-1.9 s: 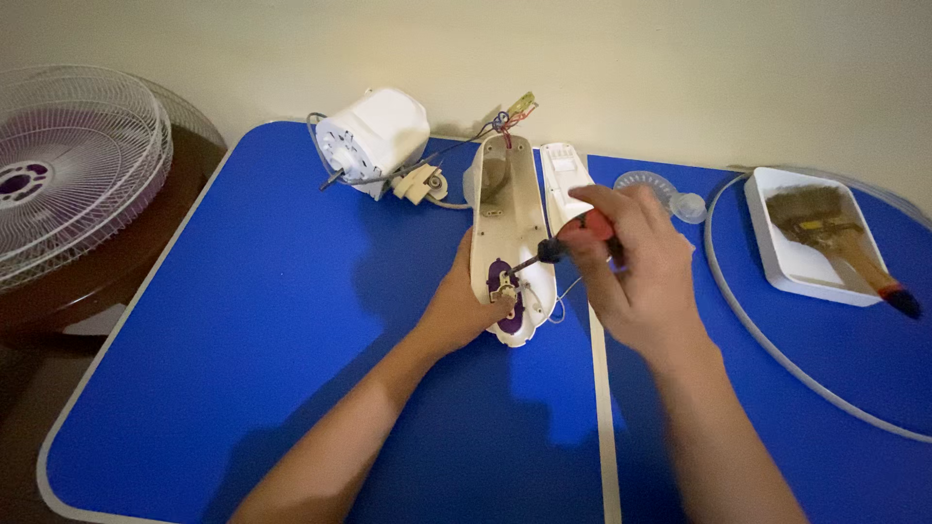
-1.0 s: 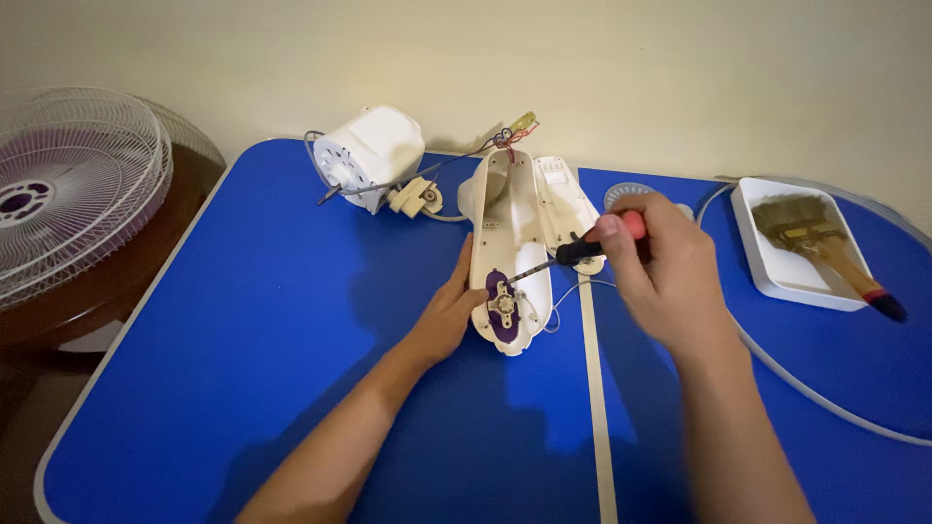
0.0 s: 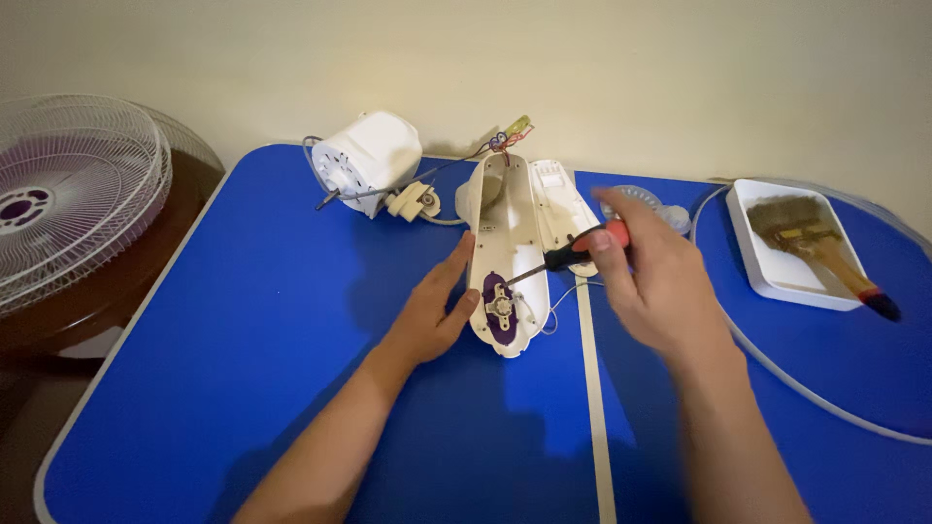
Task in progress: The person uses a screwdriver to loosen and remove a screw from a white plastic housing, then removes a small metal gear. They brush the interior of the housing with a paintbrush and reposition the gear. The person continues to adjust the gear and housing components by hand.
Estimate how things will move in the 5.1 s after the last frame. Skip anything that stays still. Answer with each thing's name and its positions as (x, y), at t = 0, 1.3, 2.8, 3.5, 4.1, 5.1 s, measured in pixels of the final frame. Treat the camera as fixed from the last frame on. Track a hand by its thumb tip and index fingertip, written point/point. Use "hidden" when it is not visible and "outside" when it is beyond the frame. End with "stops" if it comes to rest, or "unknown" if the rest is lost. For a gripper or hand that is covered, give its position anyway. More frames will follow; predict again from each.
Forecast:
red and black screwdriver: (566, 256) (565, 249) (569, 250) (564, 247) (559, 248) (608, 230)
left hand: (474, 295)/(466, 236) (483, 276)/(471, 224) stops
right hand: (597, 229)/(605, 194) (585, 234)/(606, 216) (597, 234)/(603, 176) (590, 227)/(589, 201) (569, 234)/(591, 216) (641, 199)/(651, 201)

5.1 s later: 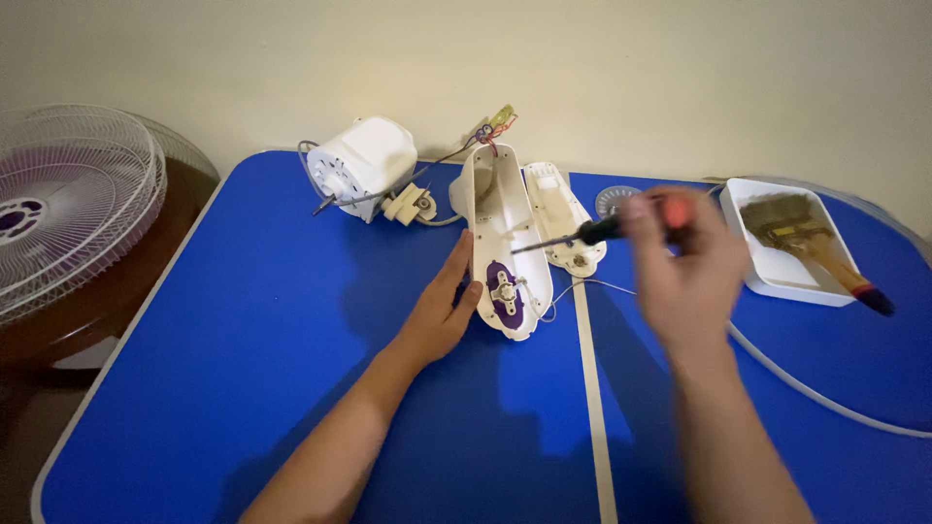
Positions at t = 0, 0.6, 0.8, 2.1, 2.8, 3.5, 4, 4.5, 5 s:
red and black screwdriver: (600, 230) (644, 221) (630, 223) (601, 237) stops
left hand: (478, 284)/(465, 235) (477, 283)/(464, 233) (477, 284)/(464, 233) (484, 292)/(485, 281) (474, 282)/(482, 268) stops
right hand: (632, 199)/(642, 201) (685, 183)/(684, 201) (666, 187)/(667, 207) (666, 184)/(642, 205) (657, 197)/(629, 216) (657, 195)/(630, 214) (666, 194)/(636, 211) stops

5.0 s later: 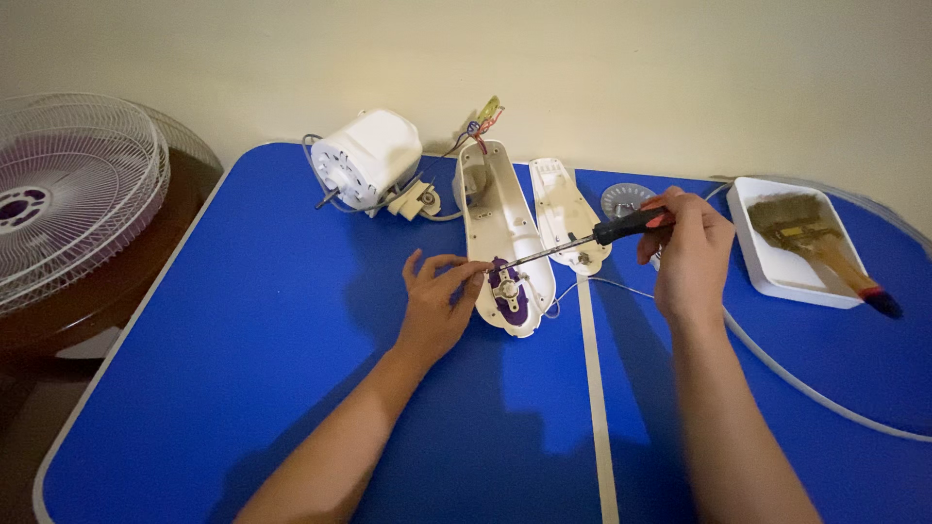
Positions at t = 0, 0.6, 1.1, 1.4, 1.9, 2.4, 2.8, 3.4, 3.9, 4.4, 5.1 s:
red and black screwdriver: (609, 231) (608, 230) (600, 230) (600, 230) (601, 232) (604, 232) (600, 230) (595, 231) (591, 229) (618, 256) (595, 262)
left hand: (481, 279)/(488, 267) (480, 281)/(487, 268) (478, 277)/(483, 265) (476, 276)/(481, 264) (476, 277)/(482, 267) (476, 276)/(482, 266) (476, 276)/(482, 265) (472, 272)/(475, 263) (474, 275)/(477, 260) (485, 292)/(493, 266) (500, 305)/(493, 291)
right hand: (679, 191)/(647, 212) (678, 190)/(646, 211) (671, 199)/(639, 213) (673, 196)/(641, 212) (675, 196)/(643, 211) (679, 197)/(646, 214) (672, 197)/(641, 215) (670, 202)/(635, 215) (652, 199)/(632, 213) (669, 221)/(659, 226) (627, 231)/(623, 230)

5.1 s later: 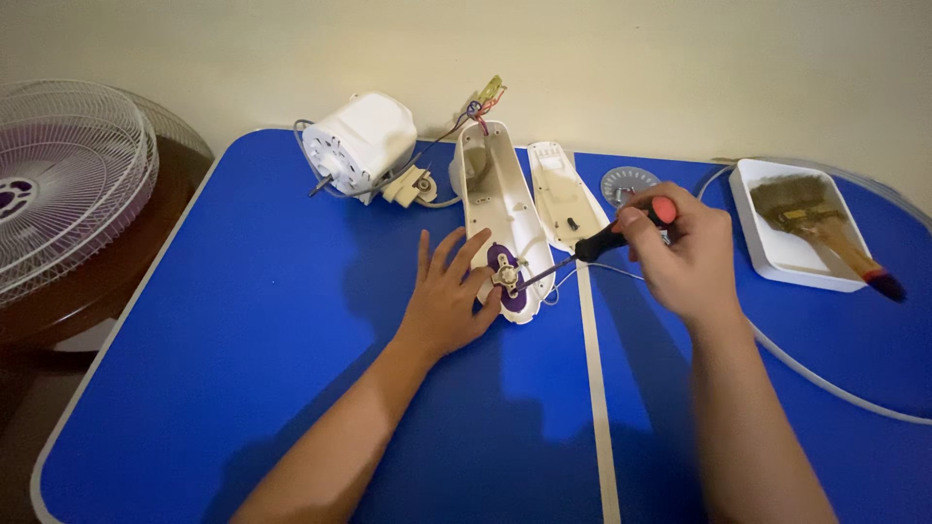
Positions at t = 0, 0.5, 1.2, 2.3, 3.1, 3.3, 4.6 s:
red and black screwdriver: (594, 246) (585, 255) (569, 276) (589, 252) (589, 261) stops
white plastic housing with purple insert: (504, 218) (505, 219) (514, 217) (517, 209) stops
left hand: (497, 292)/(490, 278) (499, 294)/(494, 278) (514, 332)/(510, 267) (520, 312)/(492, 227) stops
right hand: (627, 214)/(623, 213) (612, 234)/(618, 223) (572, 275)/(587, 259) (630, 227)/(620, 186) (610, 251)/(608, 214) (609, 243)/(600, 206) (624, 238)/(610, 195)

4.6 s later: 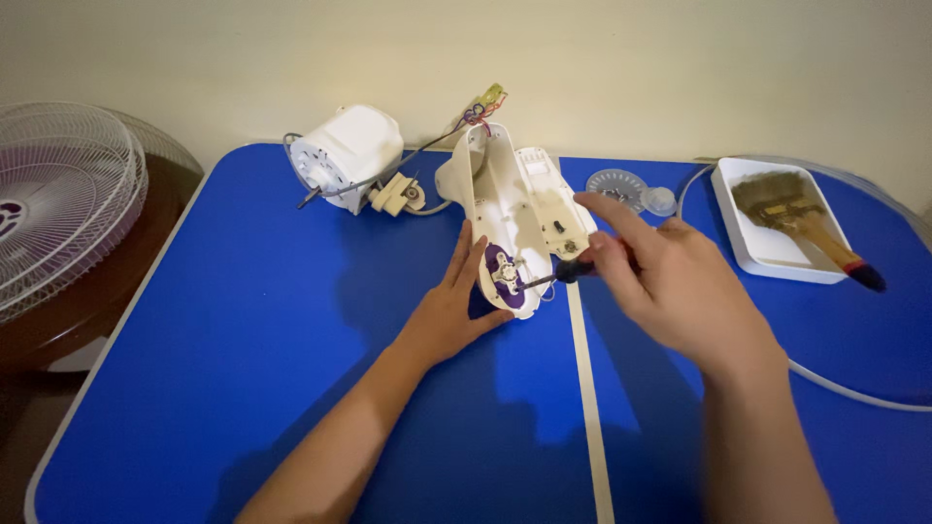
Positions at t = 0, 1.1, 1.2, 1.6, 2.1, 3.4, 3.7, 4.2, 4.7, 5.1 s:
right hand: (602, 245)/(587, 203) (595, 242)/(610, 239) (611, 231)/(599, 192) (597, 231)/(616, 249) (600, 233)/(614, 248) (592, 251)/(600, 251) (586, 236)/(615, 194) (584, 235)/(616, 253) (574, 269)/(605, 259) (560, 275)/(589, 207)

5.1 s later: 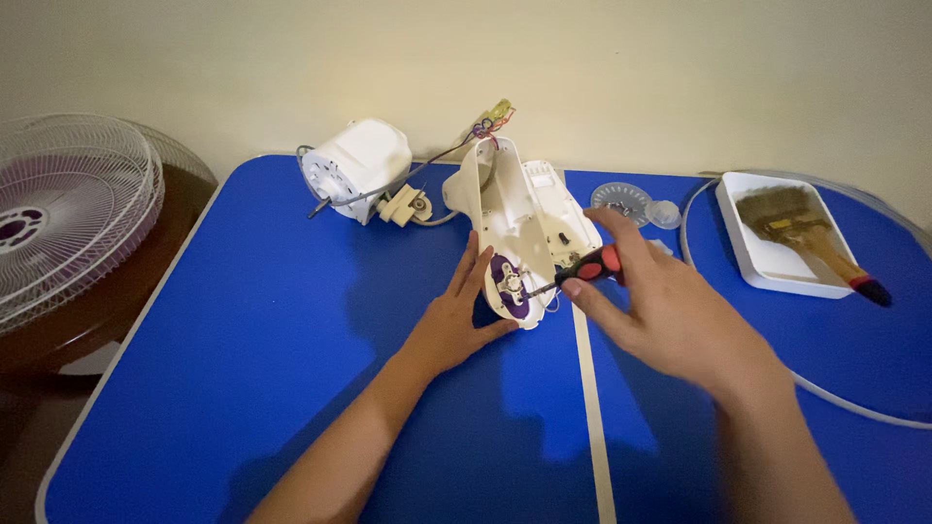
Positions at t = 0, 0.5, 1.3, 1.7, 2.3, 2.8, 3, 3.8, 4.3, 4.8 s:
red and black screwdriver: (574, 274) (567, 280) (570, 283) (562, 279) (560, 288) (586, 235) (579, 239) (577, 243) (541, 234) (540, 236)
left hand: (516, 327)/(488, 241) (515, 326)/(497, 249) (514, 324)/(502, 253) (511, 325)/(500, 267) (511, 325)/(502, 265) (511, 320)/(496, 256) stops
right hand: (566, 285)/(595, 219) (568, 278)/(602, 271) (574, 298)/(591, 272) (564, 274)/(590, 260) (562, 269)/(596, 271) (616, 207)/(636, 216) (603, 208)/(623, 219) (600, 216)/(619, 222) (539, 217)/(565, 207) (551, 227)/(569, 216)

